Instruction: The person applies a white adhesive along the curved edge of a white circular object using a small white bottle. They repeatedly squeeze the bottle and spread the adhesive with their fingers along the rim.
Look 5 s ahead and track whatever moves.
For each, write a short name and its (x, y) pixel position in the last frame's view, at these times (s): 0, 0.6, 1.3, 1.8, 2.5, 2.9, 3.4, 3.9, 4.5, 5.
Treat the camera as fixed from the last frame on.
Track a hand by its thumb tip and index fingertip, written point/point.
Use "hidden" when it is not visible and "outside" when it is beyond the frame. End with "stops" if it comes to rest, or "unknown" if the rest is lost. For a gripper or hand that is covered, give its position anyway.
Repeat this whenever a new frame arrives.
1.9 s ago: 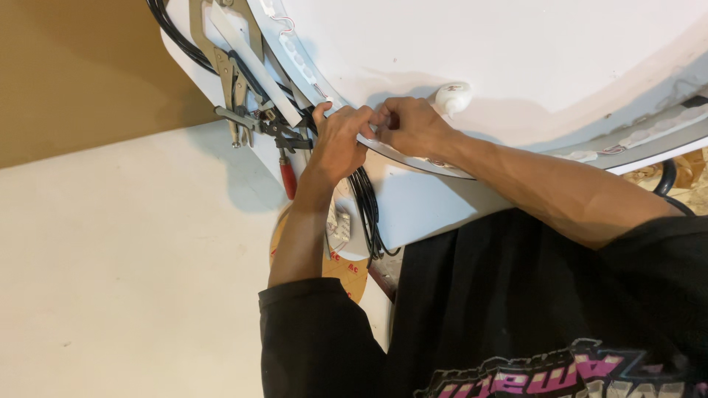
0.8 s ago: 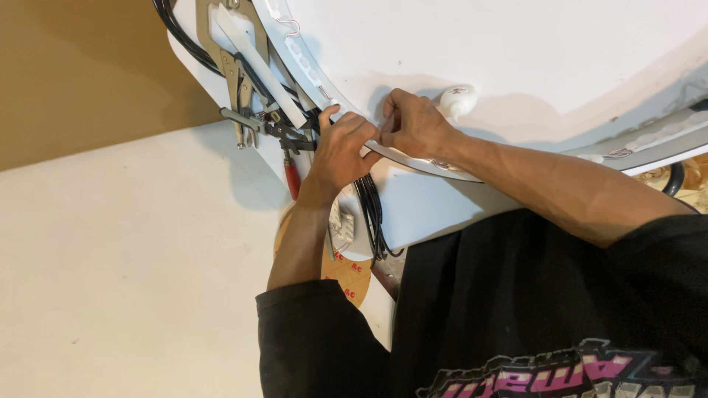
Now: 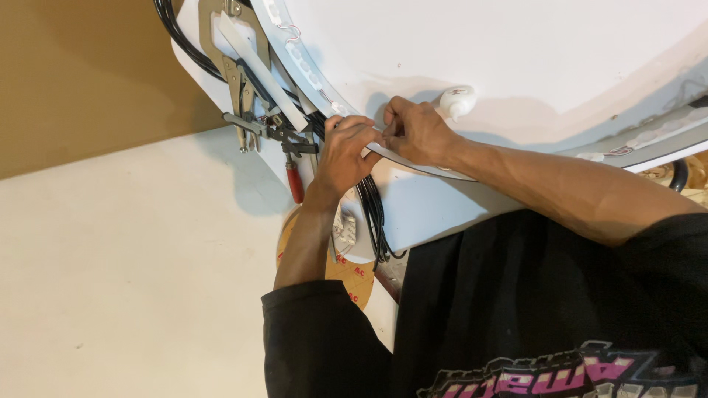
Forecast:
small white glue bottle: (457, 102) (457, 102) (457, 102) (457, 102) (457, 102) (457, 102) (457, 102) (427, 132) (435, 144) (420, 147)
right hand: (385, 143)/(389, 128) (385, 147)/(388, 134) (388, 144)/(387, 148) (382, 143)/(385, 145) (379, 141)/(384, 141) (388, 150)/(387, 148) (450, 161)/(468, 152) (431, 147)/(434, 121) (449, 147)/(444, 134) (435, 150)/(433, 140)

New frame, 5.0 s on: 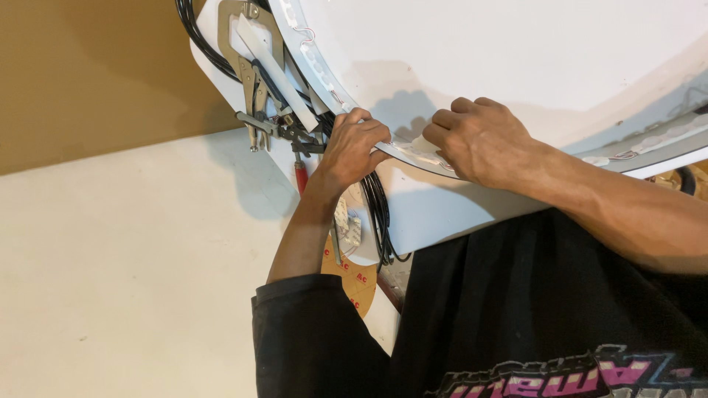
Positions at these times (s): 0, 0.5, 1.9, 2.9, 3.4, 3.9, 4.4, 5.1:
small white glue bottle: (429, 144) (429, 145) (444, 97) stops
large white round light box with LED modules: (509, 59) (509, 59) (509, 59) (521, 45) (495, 43) (472, 46) stops
left hand: (391, 155)/(386, 143) (390, 155)/(384, 143) (387, 145)/(386, 142) (393, 155)/(390, 151) (438, 157)/(429, 156) (384, 146)/(377, 123) (385, 142)/(376, 135) (421, 167)/(413, 137)
right hand: (444, 150)/(442, 141) (447, 151)/(444, 142) (411, 177)/(415, 142) (430, 171)/(398, 158) (476, 168)/(441, 161) (460, 168)/(450, 159) (458, 167)/(443, 160) (452, 172)/(440, 159)

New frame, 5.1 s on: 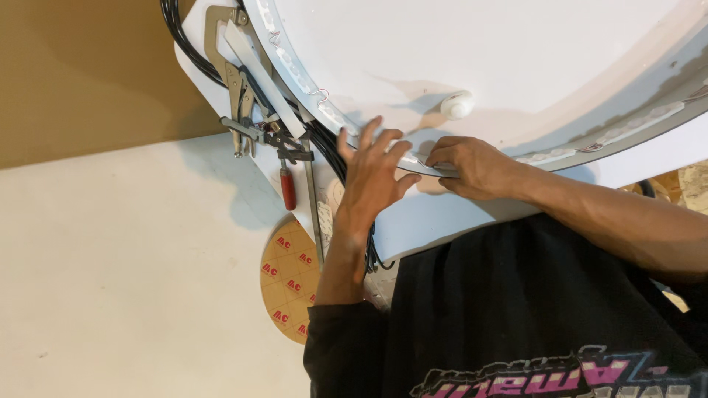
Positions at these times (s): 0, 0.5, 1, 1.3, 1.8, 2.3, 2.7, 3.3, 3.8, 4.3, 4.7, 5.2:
small white glue bottle: (457, 105) (457, 105) (467, 103) (489, 87) (468, 76) (459, 73) (448, 75) (433, 78) (438, 87) stops
left hand: (413, 175)/(407, 145) (432, 182)/(423, 167) (429, 194)/(423, 173) (427, 172)/(420, 177) (419, 167)/(416, 173) (420, 170)/(421, 154) (423, 170)/(420, 152) (426, 173)/(422, 152) (427, 170)/(426, 150) (428, 166)/(429, 148) (426, 165)/(425, 146) (420, 158)/(420, 141)
right hand: (444, 181)/(432, 167) (477, 141)/(486, 115) (473, 162)/(463, 126) (505, 143)/(490, 121) (481, 126)/(469, 130) (464, 126)/(470, 136) (469, 131)/(474, 142) (443, 114)/(428, 95) (454, 191)/(447, 161) (450, 192)/(438, 171) (453, 190)/(435, 172) (456, 190)/(434, 174)

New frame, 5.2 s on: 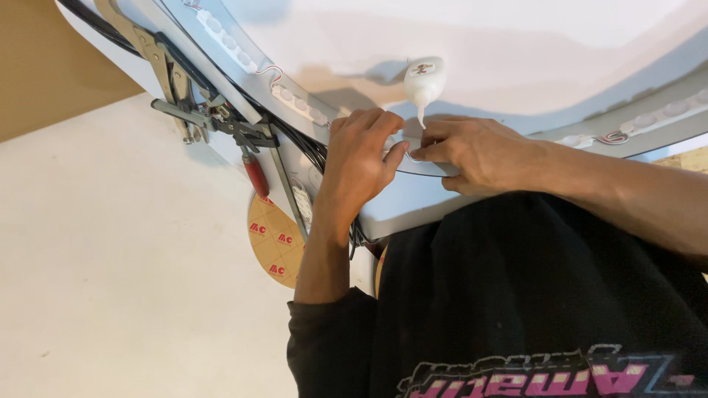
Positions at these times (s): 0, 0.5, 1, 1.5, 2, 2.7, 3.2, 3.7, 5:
large white round light box with LED modules: (457, 51) (457, 51) (457, 51) (454, 55) (464, 56) (474, 49) stops
left hand: (404, 147)/(403, 129) (401, 122)/(391, 115) (368, 169)/(321, 116) (375, 154)/(353, 138) (433, 171)/(409, 148) (417, 162)/(414, 154) (415, 163)/(417, 157) (417, 159)/(414, 165) (415, 163)/(411, 146)
right hand: (447, 180)/(422, 160) (441, 177)/(424, 154) (447, 176)/(424, 159) (486, 176)/(450, 162) (445, 165)/(440, 154) (432, 157)/(427, 161) (436, 160)/(426, 152) (425, 150)/(421, 140) (418, 151)/(423, 142)

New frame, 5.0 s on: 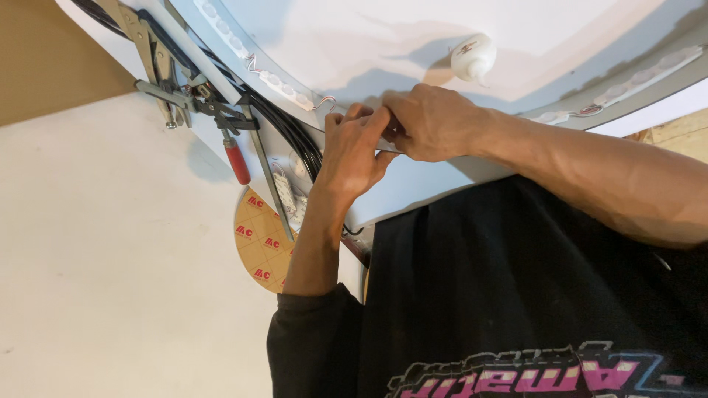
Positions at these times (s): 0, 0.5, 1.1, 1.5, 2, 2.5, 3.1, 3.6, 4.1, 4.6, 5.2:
left hand: (394, 151)/(390, 132) (395, 150)/(393, 128) (401, 160)/(399, 111) (420, 147)/(395, 95) (400, 143)/(395, 132) (387, 150)/(387, 141) (389, 154)/(389, 145) (400, 155)/(389, 123) (400, 148)/(393, 124) (393, 146)/(391, 133) (394, 152)/(391, 144)
right hand: (396, 136)/(402, 128) (391, 137)/(394, 116) (395, 140)/(399, 127) (394, 138)/(397, 128) (401, 143)/(398, 135) (407, 144)/(400, 148) (410, 138)/(395, 146) (386, 138)/(402, 140) (392, 138)/(407, 139) (404, 138)/(404, 136) (407, 137)/(400, 137)

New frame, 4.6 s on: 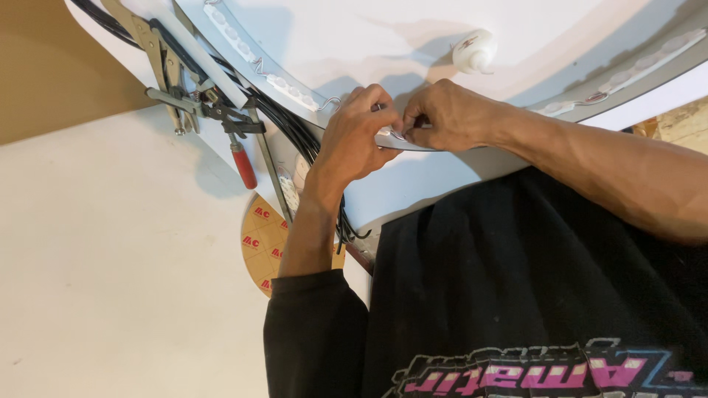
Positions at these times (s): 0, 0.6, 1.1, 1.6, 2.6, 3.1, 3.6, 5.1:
left hand: (397, 145)/(395, 130) (399, 150)/(396, 141) (401, 149)/(394, 140) (408, 157)/(400, 137) (404, 155)/(398, 123) (401, 149)/(398, 123) (396, 147)/(397, 139) (403, 152)/(398, 138)
right hand: (408, 135)/(408, 134) (411, 135)/(404, 135) (405, 137)/(401, 133) (409, 129)/(403, 128) (408, 134)/(403, 126) (402, 135)/(406, 119) (410, 136)/(411, 132) (407, 132)/(409, 129)

